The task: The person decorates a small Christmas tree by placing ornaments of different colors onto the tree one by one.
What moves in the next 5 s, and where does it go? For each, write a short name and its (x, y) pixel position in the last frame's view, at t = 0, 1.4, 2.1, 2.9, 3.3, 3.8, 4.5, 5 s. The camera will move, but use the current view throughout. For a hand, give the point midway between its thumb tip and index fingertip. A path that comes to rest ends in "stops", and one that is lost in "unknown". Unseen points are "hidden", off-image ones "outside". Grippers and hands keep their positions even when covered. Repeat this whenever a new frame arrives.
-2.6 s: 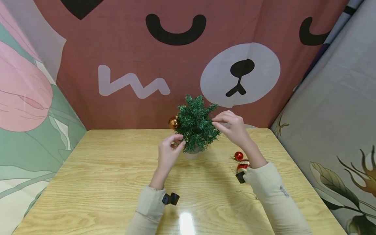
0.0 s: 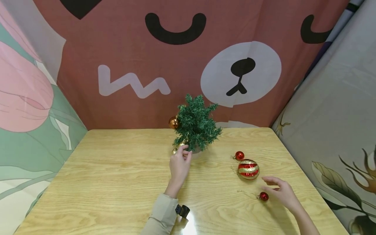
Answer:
small dark red ball ornament: (264, 196) (264, 197) (257, 191) (244, 179) (237, 177) (232, 175) (224, 170) (223, 166)
right hand: (264, 183) (265, 198) (258, 192) (244, 180) (238, 178) (233, 177) (226, 170) (224, 167)

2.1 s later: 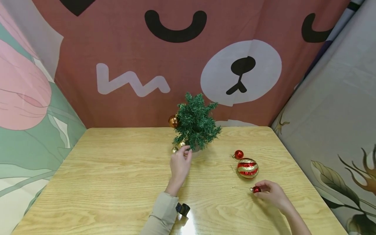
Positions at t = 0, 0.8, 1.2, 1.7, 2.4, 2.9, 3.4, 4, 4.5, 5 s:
small dark red ball ornament: (257, 190) (243, 178) (236, 176) (231, 175) (224, 169) (222, 165) (219, 160) (211, 156) (207, 156) (207, 154)
left hand: (192, 148) (192, 148) (192, 148) (192, 148) (192, 148) (193, 148) (192, 148) (194, 148) (197, 149) (203, 154)
right hand: (257, 191) (244, 179) (237, 177) (232, 176) (226, 169) (224, 166) (220, 161) (213, 157) (208, 156) (208, 155)

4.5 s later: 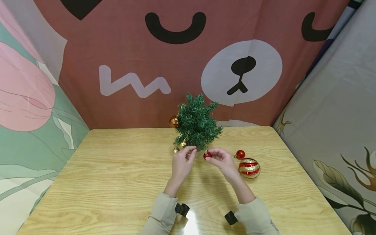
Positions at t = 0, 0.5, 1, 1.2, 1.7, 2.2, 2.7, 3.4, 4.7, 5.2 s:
small dark red ball ornament: (207, 155) (207, 154) (207, 156) (208, 157) (201, 163) (197, 163) (198, 160) (201, 157) (196, 160) (194, 162)
left hand: (198, 149) (204, 154) (203, 155) (199, 154) (195, 150) (195, 148) (191, 147) stops
right hand: (209, 156) (209, 155) (209, 155) (208, 157) (202, 164) (198, 163) (199, 160) (201, 157) (196, 159) (195, 162)

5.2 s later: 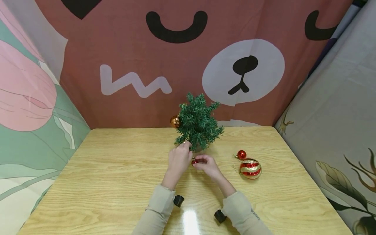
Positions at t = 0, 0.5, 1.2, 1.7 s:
left hand: (192, 148) (193, 147) (196, 143) (198, 138)
right hand: (196, 162) (196, 161) (202, 163) (217, 167)

